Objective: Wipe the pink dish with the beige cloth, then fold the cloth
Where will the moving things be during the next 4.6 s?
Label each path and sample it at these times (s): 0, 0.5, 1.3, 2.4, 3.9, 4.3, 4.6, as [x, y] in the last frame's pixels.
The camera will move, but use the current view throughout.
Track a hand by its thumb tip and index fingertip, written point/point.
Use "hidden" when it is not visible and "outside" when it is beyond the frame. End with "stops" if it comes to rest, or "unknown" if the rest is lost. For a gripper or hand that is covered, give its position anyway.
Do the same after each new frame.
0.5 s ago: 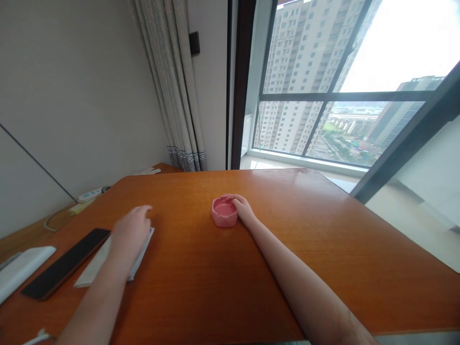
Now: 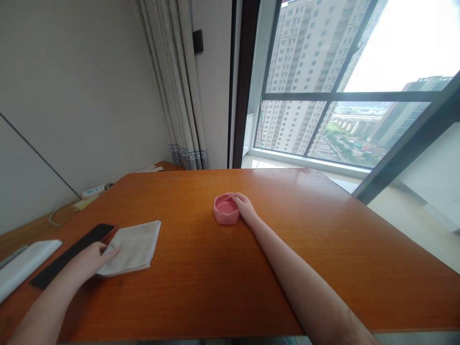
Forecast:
pink faceted dish: [226, 209] [225, 207] [223, 203] [216, 198] stops
beige cloth: [132, 247] [206, 198] [228, 211] [224, 212] [220, 217] [223, 216] [218, 217]
left hand: [120, 246]/[108, 249] [189, 192]/[197, 193] [220, 204]/[220, 198] [216, 206]/[209, 200] [213, 207]/[213, 199] [217, 204]/[210, 193] [212, 200]/[212, 195]
right hand: [234, 197]/[229, 199] [235, 187]/[219, 190] [224, 225]/[222, 215] [220, 217]/[215, 215] [224, 219]/[221, 221] stops

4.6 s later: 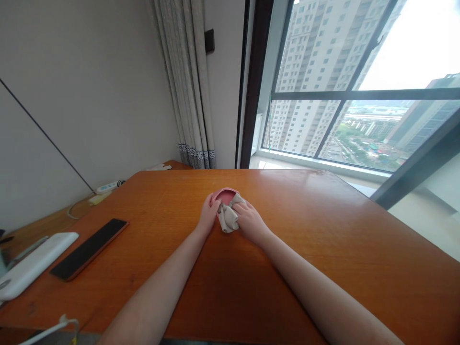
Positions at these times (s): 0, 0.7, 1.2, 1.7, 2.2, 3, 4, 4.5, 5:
beige cloth: [229, 216] [233, 214] [233, 215] [232, 217] [234, 213] [229, 218] [234, 212] [239, 202] [239, 204]
right hand: [232, 216]/[230, 218] [235, 213]/[232, 215] [231, 213]/[228, 212] [232, 214]/[229, 215] [233, 214]/[229, 214] [231, 215]/[228, 218] [233, 214]/[229, 214] [240, 211]/[235, 194] [233, 213]/[232, 194]

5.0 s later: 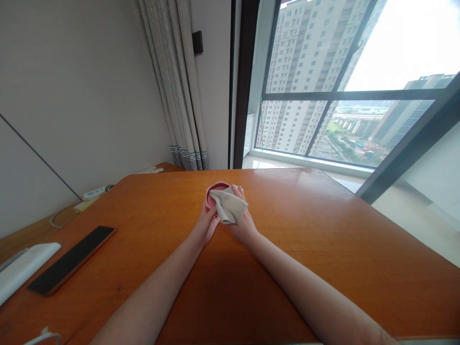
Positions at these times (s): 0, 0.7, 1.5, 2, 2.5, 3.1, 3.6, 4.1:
pink faceted dish: [216, 196] [221, 204] [229, 212] [217, 202] [214, 203] [222, 216] [228, 210] [216, 199]
left hand: [219, 202]/[217, 191] [211, 198]/[224, 192] [220, 202]/[219, 192] [214, 200]/[217, 190] [210, 197]/[217, 192] [218, 199]/[223, 197] [220, 201]/[227, 198] [212, 198]/[217, 191]
right hand: [224, 215]/[222, 196] [228, 208]/[234, 190] unknown

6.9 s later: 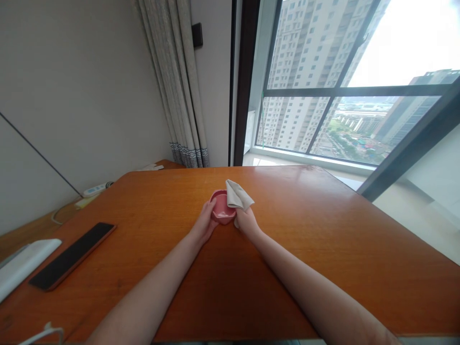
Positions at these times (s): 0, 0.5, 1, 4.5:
pink faceted dish: [223, 207] [222, 209] [226, 217] [217, 202]
beige cloth: [238, 196] [235, 195] [234, 197] [235, 206]
left hand: [217, 198]/[220, 196] [214, 198]/[220, 196] [221, 201]/[228, 198] [209, 197]/[208, 196]
right hand: [235, 199]/[232, 190] [233, 202]/[230, 187] [237, 200]/[230, 189] [231, 201]/[228, 199]

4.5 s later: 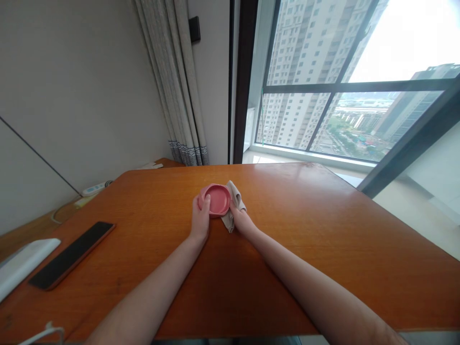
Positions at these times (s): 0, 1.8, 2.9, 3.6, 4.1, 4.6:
beige cloth: [234, 204] hidden [240, 199] [238, 202] [267, 187] [294, 204]

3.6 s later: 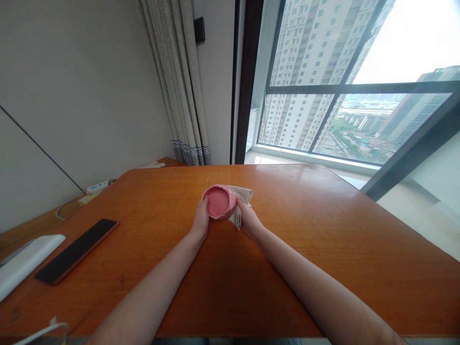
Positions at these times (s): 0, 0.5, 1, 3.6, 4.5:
pink faceted dish: [219, 202] [220, 202] [221, 202] [296, 195] [297, 195]
beige cloth: [241, 202] [270, 187] [297, 205] [216, 218] [224, 202]
left hand: [208, 195]/[213, 194] [209, 194]/[214, 194] [209, 194]/[215, 193] [195, 196]/[198, 192] [222, 216]/[224, 210]
right hand: [236, 197]/[231, 196] [277, 186]/[275, 184] [303, 197]/[301, 195] [312, 186]/[324, 181] [236, 211]/[231, 204]

